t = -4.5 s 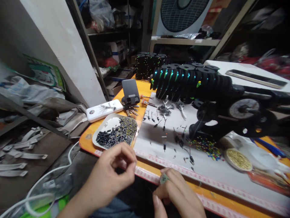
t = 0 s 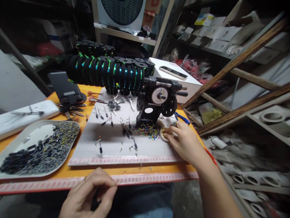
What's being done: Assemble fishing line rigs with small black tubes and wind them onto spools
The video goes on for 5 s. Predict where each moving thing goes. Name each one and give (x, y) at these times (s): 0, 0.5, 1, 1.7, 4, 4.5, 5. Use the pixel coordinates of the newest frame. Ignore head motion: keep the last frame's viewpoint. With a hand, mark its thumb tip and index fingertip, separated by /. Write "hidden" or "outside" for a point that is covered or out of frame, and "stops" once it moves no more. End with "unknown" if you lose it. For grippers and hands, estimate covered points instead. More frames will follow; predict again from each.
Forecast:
thin fishing line rig with black tubes: hidden hidden (110, 149) (102, 152) (105, 161) (100, 156) (114, 161)
right hand: (166, 133)/(165, 134) (172, 132)/(171, 133) (170, 134)/(167, 132) (170, 142)/(173, 139) unknown

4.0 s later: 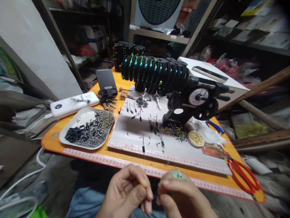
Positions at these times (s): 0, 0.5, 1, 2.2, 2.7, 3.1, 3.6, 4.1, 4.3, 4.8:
thin fishing line rig with black tubes: (143, 148) (137, 144) (149, 150) (146, 155) (142, 156) (155, 146) (141, 145) (139, 140) (139, 141) (135, 139)
left hand: (145, 186)/(145, 188) (145, 190)/(152, 192) (136, 178)/(147, 178) (142, 193)/(161, 195) (141, 172)/(141, 183) (154, 178)/(172, 163) (146, 167)/(160, 165) (143, 161)/(149, 168) (142, 163)/(148, 169) (139, 159)/(145, 164)

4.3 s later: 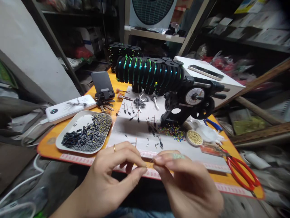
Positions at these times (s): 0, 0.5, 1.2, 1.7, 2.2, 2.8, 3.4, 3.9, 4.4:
thin fishing line rig with black tubes: (136, 144) (132, 142) (134, 144) (131, 139) (135, 143) (138, 145) (135, 141) (132, 139) (138, 147)
tiny gold metal ring: (149, 164) (149, 165) (149, 166) hidden hidden (143, 156) (144, 157) hidden hidden
left hand: (140, 166)/(145, 173) (137, 162)/(143, 168) (143, 164)/(151, 172) (143, 157)/(148, 165) (145, 160)/(153, 163) (142, 154)/(142, 158) (141, 157)/(143, 163) (137, 159)/(142, 163) (138, 159)/(137, 161)
right hand: (162, 170)/(165, 170) (164, 175)/(160, 176) (158, 177)/(158, 189) (155, 166)/(150, 168) (157, 171)/(164, 181) (150, 161)/(145, 158) (149, 165)/(144, 170) (147, 162)/(143, 166) (148, 163)/(141, 163)

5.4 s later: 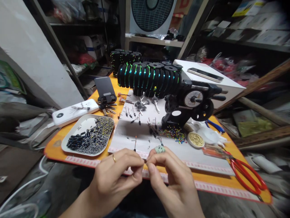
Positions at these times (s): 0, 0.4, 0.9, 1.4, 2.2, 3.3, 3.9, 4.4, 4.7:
thin fishing line rig with black tubes: (135, 150) (137, 151) (137, 150) (137, 147) (135, 147) (139, 142) (124, 136) (125, 136) (127, 136)
left hand: (140, 166)/(146, 168) (140, 166)/(142, 168) (141, 167)/(140, 169) (143, 167)/(142, 170) (140, 166)/(144, 166) (138, 152)/(140, 156) (112, 148)/(114, 150) stops
right hand: (151, 165)/(149, 172) (148, 167)/(144, 171) (148, 170)/(143, 173) (145, 167)/(145, 175) (153, 169)/(148, 168) (153, 158)/(151, 156) (128, 154)/(126, 153) (128, 153)/(126, 153) (131, 154)/(129, 154)

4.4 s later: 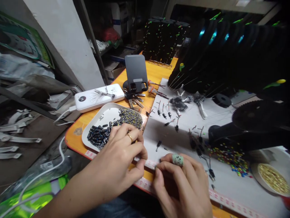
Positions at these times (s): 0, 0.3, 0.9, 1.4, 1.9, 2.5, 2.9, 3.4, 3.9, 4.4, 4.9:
thin fishing line rig with black tubes: (159, 144) (161, 144) (166, 147) (166, 146) (166, 149) (166, 151) (170, 156) (173, 156) (169, 151) (167, 147) (165, 147)
left hand: (139, 158)/(144, 164) (141, 156)/(145, 163) (139, 156)/(145, 163) (141, 155)/(143, 162) (161, 173)/(166, 180) (160, 181)/(178, 177) (169, 184)/(180, 190) (159, 185)/(168, 190) (151, 166)/(158, 174) (142, 158)/(147, 164) (140, 157)/(143, 162)
right hand: (161, 169)/(159, 169) (165, 172)/(163, 172) (171, 175)/(169, 176) (170, 173)/(169, 175) (169, 178)/(168, 178) (177, 182)/(173, 181) (186, 188)/(182, 188) (184, 193)/(183, 196) (175, 181)/(174, 183) (169, 174)/(168, 175) (167, 174)/(168, 174)

